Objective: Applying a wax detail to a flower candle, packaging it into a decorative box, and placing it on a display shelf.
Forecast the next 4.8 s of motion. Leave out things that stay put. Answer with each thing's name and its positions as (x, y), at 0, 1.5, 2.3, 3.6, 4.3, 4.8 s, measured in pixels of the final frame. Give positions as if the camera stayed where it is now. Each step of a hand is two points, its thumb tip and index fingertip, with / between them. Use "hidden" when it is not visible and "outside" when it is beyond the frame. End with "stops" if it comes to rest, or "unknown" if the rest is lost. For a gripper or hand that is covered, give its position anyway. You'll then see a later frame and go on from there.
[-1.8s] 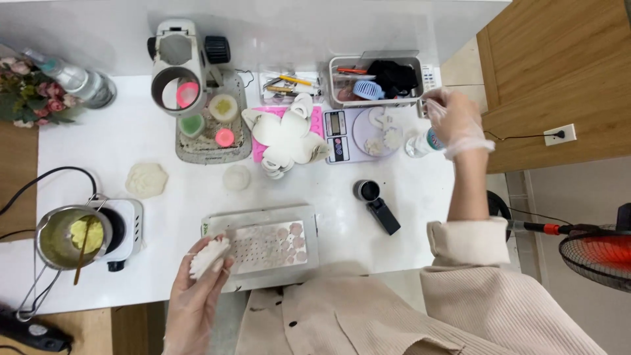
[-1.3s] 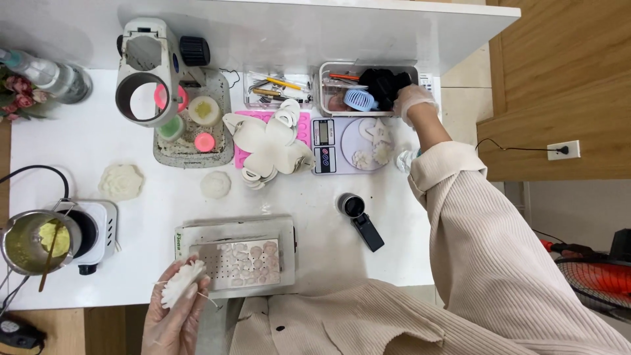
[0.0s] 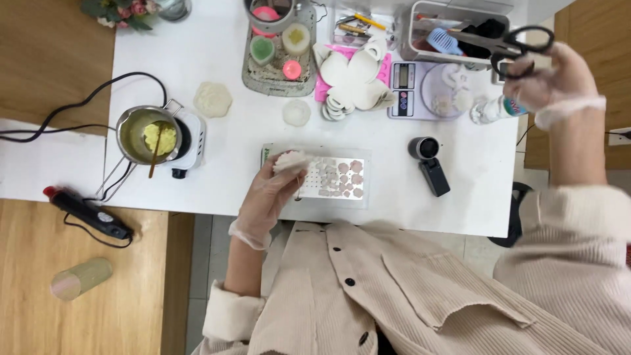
black-handled scissors: (505, 47) (342, 240) (352, 234) (332, 212) (311, 192) (310, 188)
left hand: (291, 169)/(289, 152) (295, 181)/(288, 164) (299, 190)/(273, 181) (286, 175)/(282, 171) (286, 175)/(285, 168) (289, 175)/(289, 165)
right hand: (548, 48)/(524, 54) (338, 276)/(331, 247) (350, 262)/(350, 242) (355, 215)/(341, 247) (331, 202)/(312, 232) (326, 197)/(322, 223)

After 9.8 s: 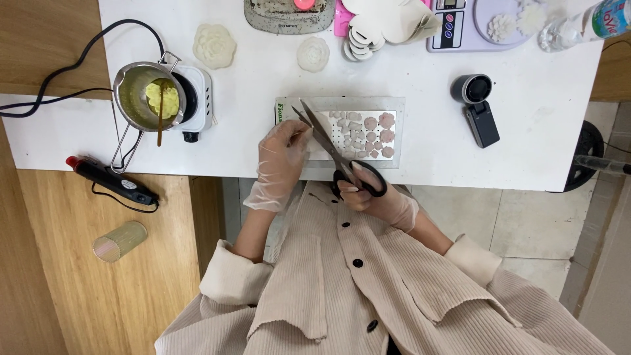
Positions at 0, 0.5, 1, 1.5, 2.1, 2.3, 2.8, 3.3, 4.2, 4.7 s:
white flower candle: (317, 126) (310, 137) (310, 137) (310, 137) (310, 137) (310, 137) (301, 135) (252, 132) (321, 133) (317, 136)
black-handled scissors: (336, 156) (362, 179) (438, 137) (424, 134) (424, 134) (424, 134) (424, 134) (422, 132) (476, 102) outside
thin white wick piece: hidden (288, 123) (289, 113) (408, 112) outside hidden hidden hidden hidden hidden
left hand: (309, 133)/(305, 128) (286, 119)/(291, 118) (280, 127)/(294, 109) (328, 135)/(298, 89) (299, 133)/(260, 97) (313, 165)/(269, 132) (322, 144)/(280, 110) (212, 135)/(264, 92) (299, 126)/(327, 111) (294, 138)/(324, 112)
right hand: (357, 165)/(355, 193) (378, 197)/(377, 223) (438, 162)/(456, 158) (416, 135)/(422, 114) outside outside (448, 69)/(446, 54) (418, 161)/(449, 133) (484, 122)/(487, 116) outside

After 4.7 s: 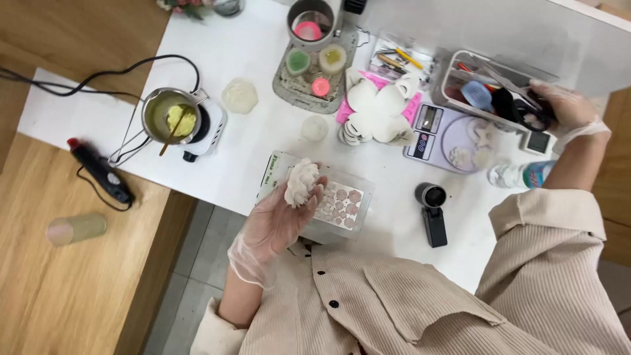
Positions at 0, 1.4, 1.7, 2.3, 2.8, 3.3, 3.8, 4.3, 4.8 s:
white flower candle: (302, 182) (297, 190) (250, 198) (112, 205) (93, 190) (112, 155) (121, 142) (135, 125) (140, 123)
long gold spoon: (173, 133) (173, 133) (173, 133) (173, 133) (172, 126) (185, 104) (210, 106) (174, 106) (152, 113)
left hand: (284, 178)/(313, 167) (295, 197)/(289, 172) (244, 196)/(255, 179) (110, 204)/(130, 190) (91, 187)/(113, 176) (112, 153)/(123, 146) (122, 140)/(131, 133) (118, 122)/(147, 121) (126, 125)/(146, 118)
right hand: (535, 81)/(527, 87) (461, 93)/(467, 82) (389, 141)/(395, 123) (159, 175)/(151, 155) (171, 153)/(163, 149) (182, 102)/(188, 99) (222, 100)/(221, 104) (180, 96)/(182, 100) (153, 103)/(160, 106)

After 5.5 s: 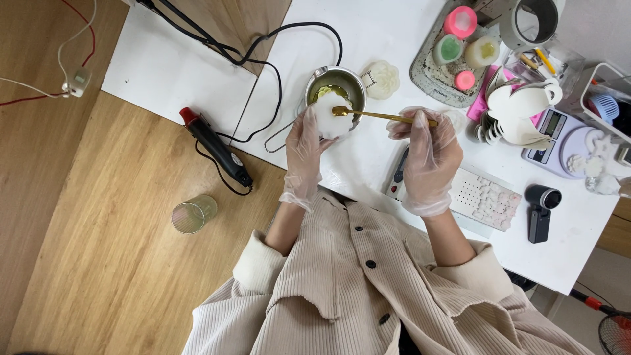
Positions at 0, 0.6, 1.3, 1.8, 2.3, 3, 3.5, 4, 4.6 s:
white flower candle: (332, 116) (334, 115) (334, 116) (336, 118) (339, 118) (341, 118) (343, 118) (345, 117) (349, 117)
long gold spoon: (381, 115) (380, 116) (379, 119) (380, 123) (380, 127) (382, 127) (384, 127) (386, 126) (389, 127)
left hand: (310, 113)/(318, 106) (311, 112)/(322, 105) (312, 112)/(323, 105) (314, 115)/(323, 105) (317, 115)/(326, 108) (317, 115)/(328, 111) (319, 115)/(329, 109) (320, 113)/(329, 108) (325, 113)/(335, 107)
right hand: (420, 117)/(408, 116) (418, 121)/(409, 118) (416, 124)/(408, 124) (418, 129)/(411, 125) (412, 134)/(408, 131) (415, 134)/(411, 133) stops

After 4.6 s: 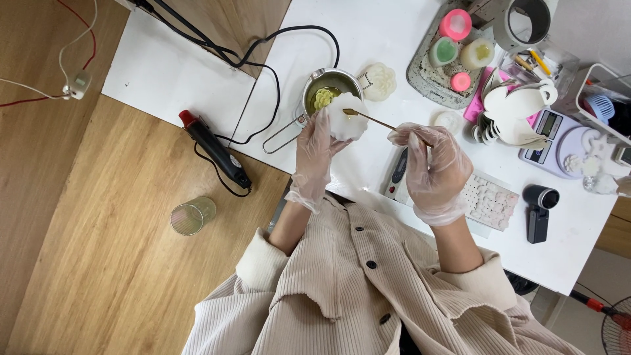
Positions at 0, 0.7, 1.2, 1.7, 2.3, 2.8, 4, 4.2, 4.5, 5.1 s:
white flower candle: (346, 117) (347, 119) (323, 121) (310, 130) (314, 146) (369, 181) outside outside outside outside
long gold spoon: (385, 124) (390, 124) (388, 101) (367, 100) (362, 120) (362, 120) hidden hidden hidden hidden
left hand: (323, 113)/(333, 108) (323, 114)/(335, 109) (300, 117)/(310, 110) (284, 126)/(300, 125) (288, 143)/(304, 141) (340, 169)/(356, 166) outside/(623, 188) outside/(617, 174) (599, 183)/(589, 164) (528, 162)/(522, 150)
right hand: (416, 131)/(412, 131) (426, 130)/(423, 130) (432, 100)/(416, 101) (371, 103)/(373, 95) (385, 165)/(398, 142) (364, 222)/(407, 167) outside outside outside outside

